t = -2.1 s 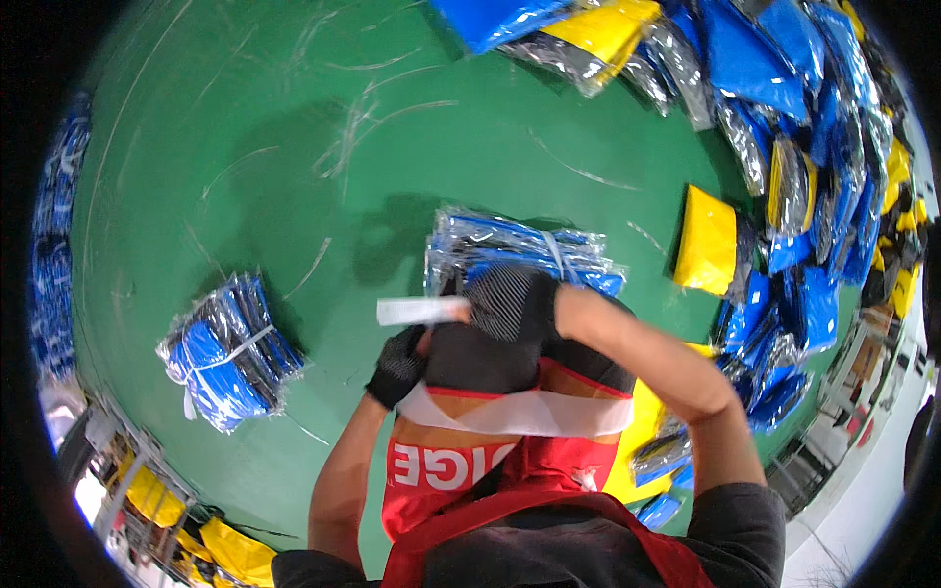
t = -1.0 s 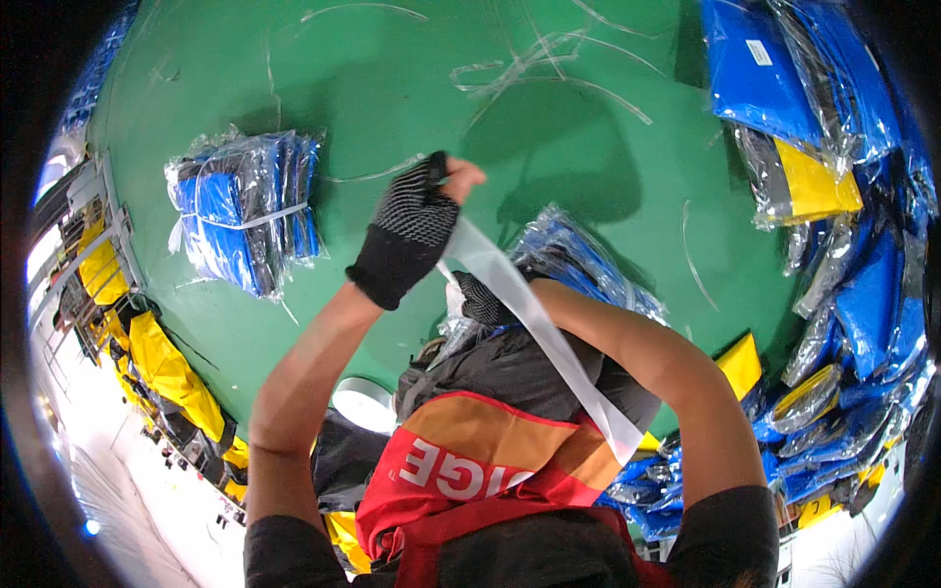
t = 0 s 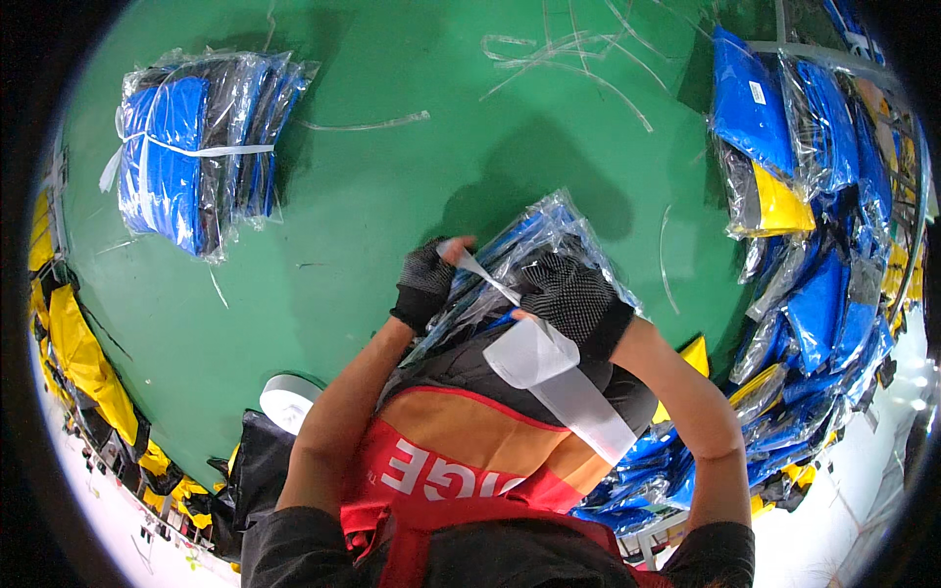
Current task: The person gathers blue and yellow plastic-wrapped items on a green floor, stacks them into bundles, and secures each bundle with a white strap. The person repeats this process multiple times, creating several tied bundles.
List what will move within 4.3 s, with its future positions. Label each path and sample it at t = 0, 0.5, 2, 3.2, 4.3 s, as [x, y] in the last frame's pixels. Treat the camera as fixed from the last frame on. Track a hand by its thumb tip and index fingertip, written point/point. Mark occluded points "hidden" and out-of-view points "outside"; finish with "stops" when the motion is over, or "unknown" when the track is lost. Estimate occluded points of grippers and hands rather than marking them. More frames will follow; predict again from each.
long white strap: [559, 385] [544, 376] [510, 419] [517, 396] [540, 418]
left hand: [464, 249]/[465, 259] [443, 225]/[444, 256] [438, 354]/[429, 335] [469, 266]/[468, 249] [466, 224]/[465, 225]
right hand: [515, 306]/[510, 289] [479, 284]/[497, 309] [484, 292]/[495, 283] [488, 283]/[471, 269] [461, 326]/[467, 318]

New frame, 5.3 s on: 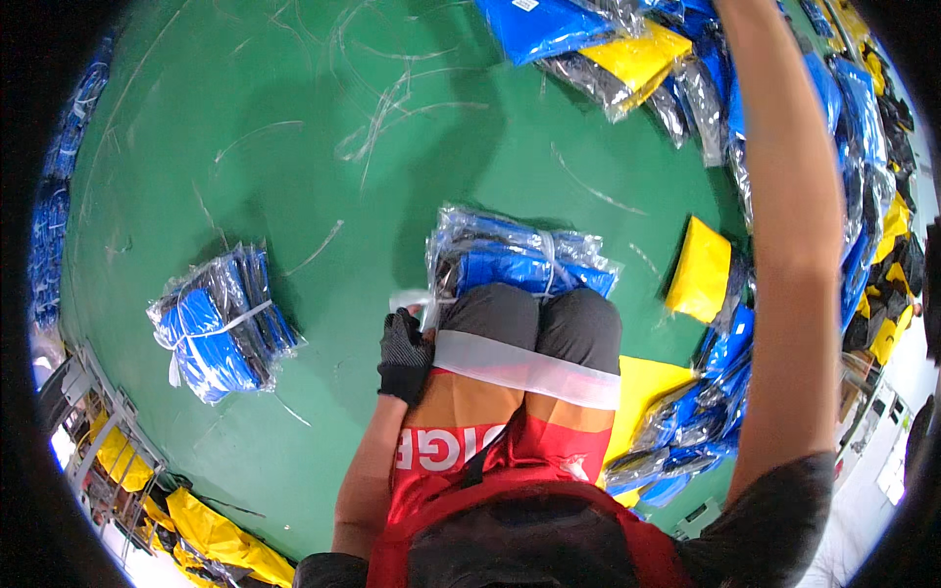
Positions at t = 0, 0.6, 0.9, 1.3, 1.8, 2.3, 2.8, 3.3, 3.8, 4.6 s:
long white strap: [522, 369] [425, 455] [419, 460] [413, 462] [411, 460] [400, 440] stops
tied bundle of blue packages: [522, 265] [522, 265] [522, 265] [522, 265] [522, 265] [510, 283] [496, 280] [524, 289] [359, 185] [218, 272]
orange thread snips: hidden [434, 349] [439, 353] [424, 359] [422, 363] [564, 327] [533, 357] hidden hidden [655, 361]
left hand: [429, 333]/[418, 315] [416, 359]/[423, 363] [416, 366]/[426, 377] [417, 369]/[430, 376] [412, 361]/[420, 372] [527, 335]/[522, 297] [506, 348]/[506, 333] [479, 337]/[460, 287] [271, 268]/[281, 259] [254, 288]/[260, 276]
right hand: outside [436, 342]/[456, 375] [442, 350]/[462, 380] [428, 356]/[449, 383] [425, 361]/[439, 383] [569, 322]/[574, 310] [538, 340]/[546, 333] [600, 294]/[609, 272] [478, 179]/[448, 180] [647, 353]/[635, 342]

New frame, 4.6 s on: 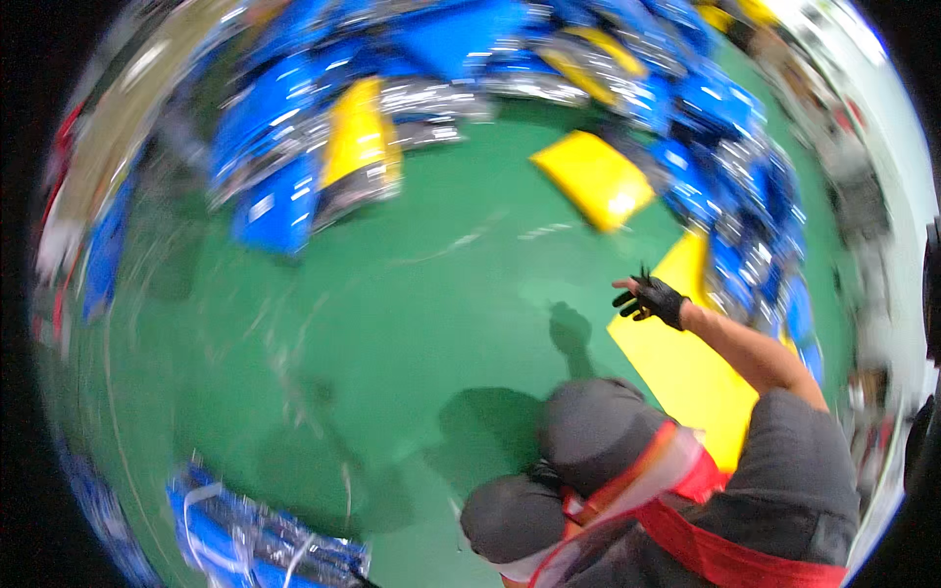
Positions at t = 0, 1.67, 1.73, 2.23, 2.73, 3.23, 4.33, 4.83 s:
long white strap: [647, 478] [903, 303] [914, 235] hidden [522, 320] [589, 308] stops
orange thread snips: [643, 279] hidden hidden hidden hidden hidden hidden [575, 241]
blue and black wrapped package: hidden hidden hidden hidden hidden hidden [465, 263] [491, 317]
left hand: [335, 551]/[334, 540] [615, 123]/[594, 114] [530, 30]/[510, 27] unknown

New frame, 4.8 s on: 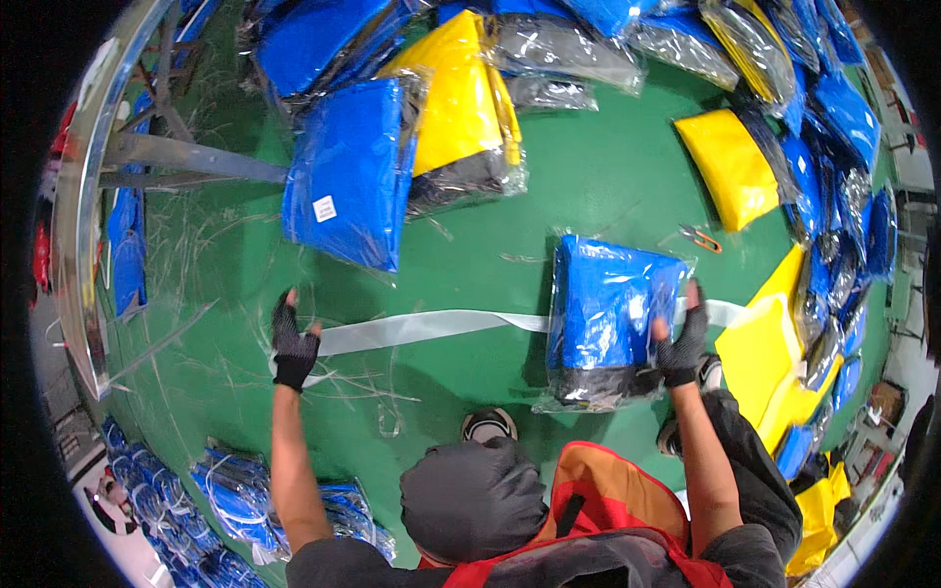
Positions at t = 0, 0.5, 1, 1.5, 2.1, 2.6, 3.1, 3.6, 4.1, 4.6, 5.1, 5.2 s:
blue and black wrapped package: [610, 320] [639, 258] stops
blue wrapped package with white label: [350, 173] [493, 249] [649, 339] [635, 312] [692, 322] stops
blue wrapped package with white label: [810, 185] [810, 185] [810, 185] [810, 185] [810, 185] [800, 180] [798, 219] [812, 231] [793, 243] [803, 188] [625, 290] [622, 291]
blue and black wrapped package with label: hidden hidden hidden [887, 214] [887, 214] [883, 212] [883, 316] [817, 285] [794, 282] [781, 251] [603, 335] [597, 324]
left hand: [314, 325]/[298, 293] [436, 326]/[429, 301] [555, 354]/[535, 316] [515, 341]/[503, 325] [471, 329]/[464, 322] [787, 185]/[776, 193] [757, 233]/[749, 220] [768, 194]/[757, 208] [768, 237]/[739, 218] [690, 191]/[673, 193] [507, 354]/[493, 335] [504, 341]/[492, 323]
right hand: [646, 323]/[681, 288] [609, 301]/[600, 254] [660, 337]/[644, 315] [630, 334]/[615, 308] [745, 250]/[737, 249] [856, 233]/[848, 226] [863, 393]/[860, 376] [781, 297]/[775, 290] [763, 296]/[747, 297] [792, 279]/[772, 245] [658, 353]/[651, 312] [653, 346]/[647, 307]

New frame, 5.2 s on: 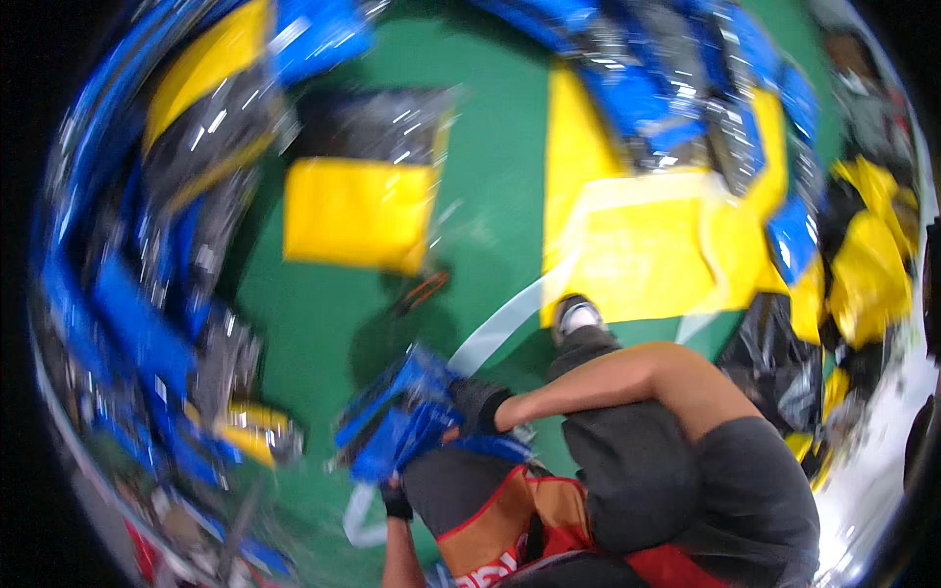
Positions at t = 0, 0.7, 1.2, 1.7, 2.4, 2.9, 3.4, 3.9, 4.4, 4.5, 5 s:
blue and black wrapped package with label: [419, 434] [480, 392] [480, 392] [480, 392] [480, 392] [480, 392] hidden hidden hidden hidden hidden
blue and black wrapped package: hidden [555, 1] [530, 151] [550, 129] [364, 339] [413, 436] hidden hidden hidden hidden hidden
blue wrapped package with gray stripe: [654, 118] [655, 119] [676, 291] [547, 222] [390, 464] [437, 466] [400, 418] stops
blue and black wrapped package: hidden hidden hidden hidden hidden [77, 298] [77, 298] [84, 324] [151, 374] [132, 360] [268, 347]
left hand: [407, 454]/[396, 444] [527, 43]/[508, 31] [470, 152]/[455, 126] [468, 192]/[470, 203] [356, 521]/[346, 501] [430, 495]/[416, 485] [389, 493]/[387, 483] [124, 358]/[133, 339] [204, 416]/[203, 399] [173, 400]/[175, 381] [265, 366]/[264, 347]
right hand: [448, 441]/[445, 383] [667, 154]/[648, 154] [746, 281]/[742, 255] [618, 194]/[607, 188] [473, 478]/[435, 389] [485, 473]/[467, 435] [497, 413]/[472, 385] [63, 299]/[81, 258] [117, 326]/[110, 304] [87, 327]/[87, 295] [208, 299]/[236, 231]

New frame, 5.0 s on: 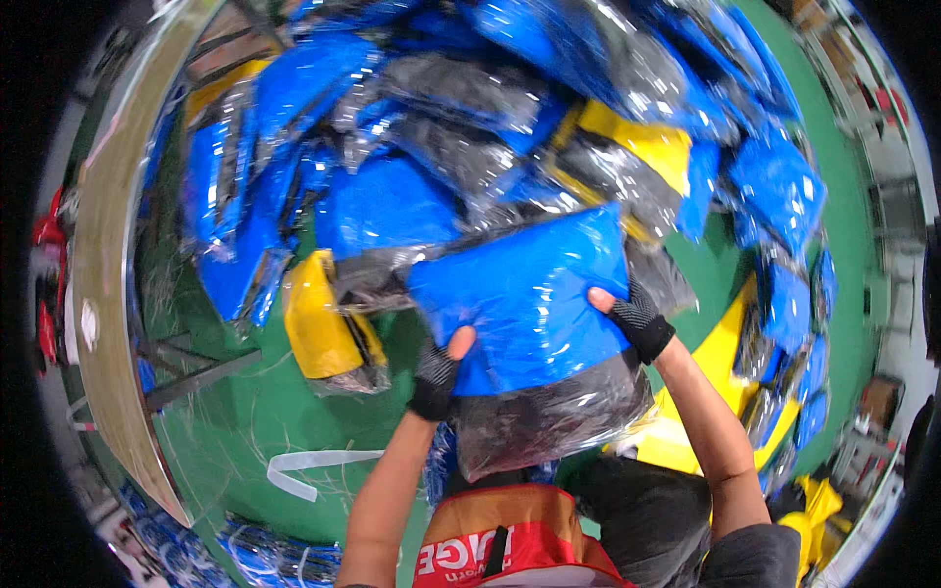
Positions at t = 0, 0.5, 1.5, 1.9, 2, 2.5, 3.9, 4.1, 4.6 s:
blue and black wrapped package: [532, 335] [592, 322] [477, 493] [487, 472] [506, 455] stops
blue and black wrapped package: [390, 228] [390, 228] [390, 228] [390, 228] [390, 228] [395, 250] [489, 266] [523, 226] [518, 475]
blue wrapped package with black band: [470, 162] [470, 162] [470, 162] [470, 162] [470, 162] [457, 176] [503, 337] [480, 346] [494, 535]
left hand: [450, 322]/[437, 300] [532, 305]/[523, 290] [424, 512]/[415, 501] [411, 486]/[401, 478] [389, 426]/[370, 414] [344, 234]/[326, 235] [426, 312]/[429, 312] [354, 335]/[357, 325] [403, 535]/[400, 520]
right hand: [591, 290]/[590, 255] [622, 347]/[629, 309] [538, 505]/[534, 480] [550, 488]/[547, 466] [564, 468]/[558, 446] [480, 190]/[476, 190] [545, 296]/[531, 290] [596, 341]/[572, 302] [579, 528]/[575, 480]

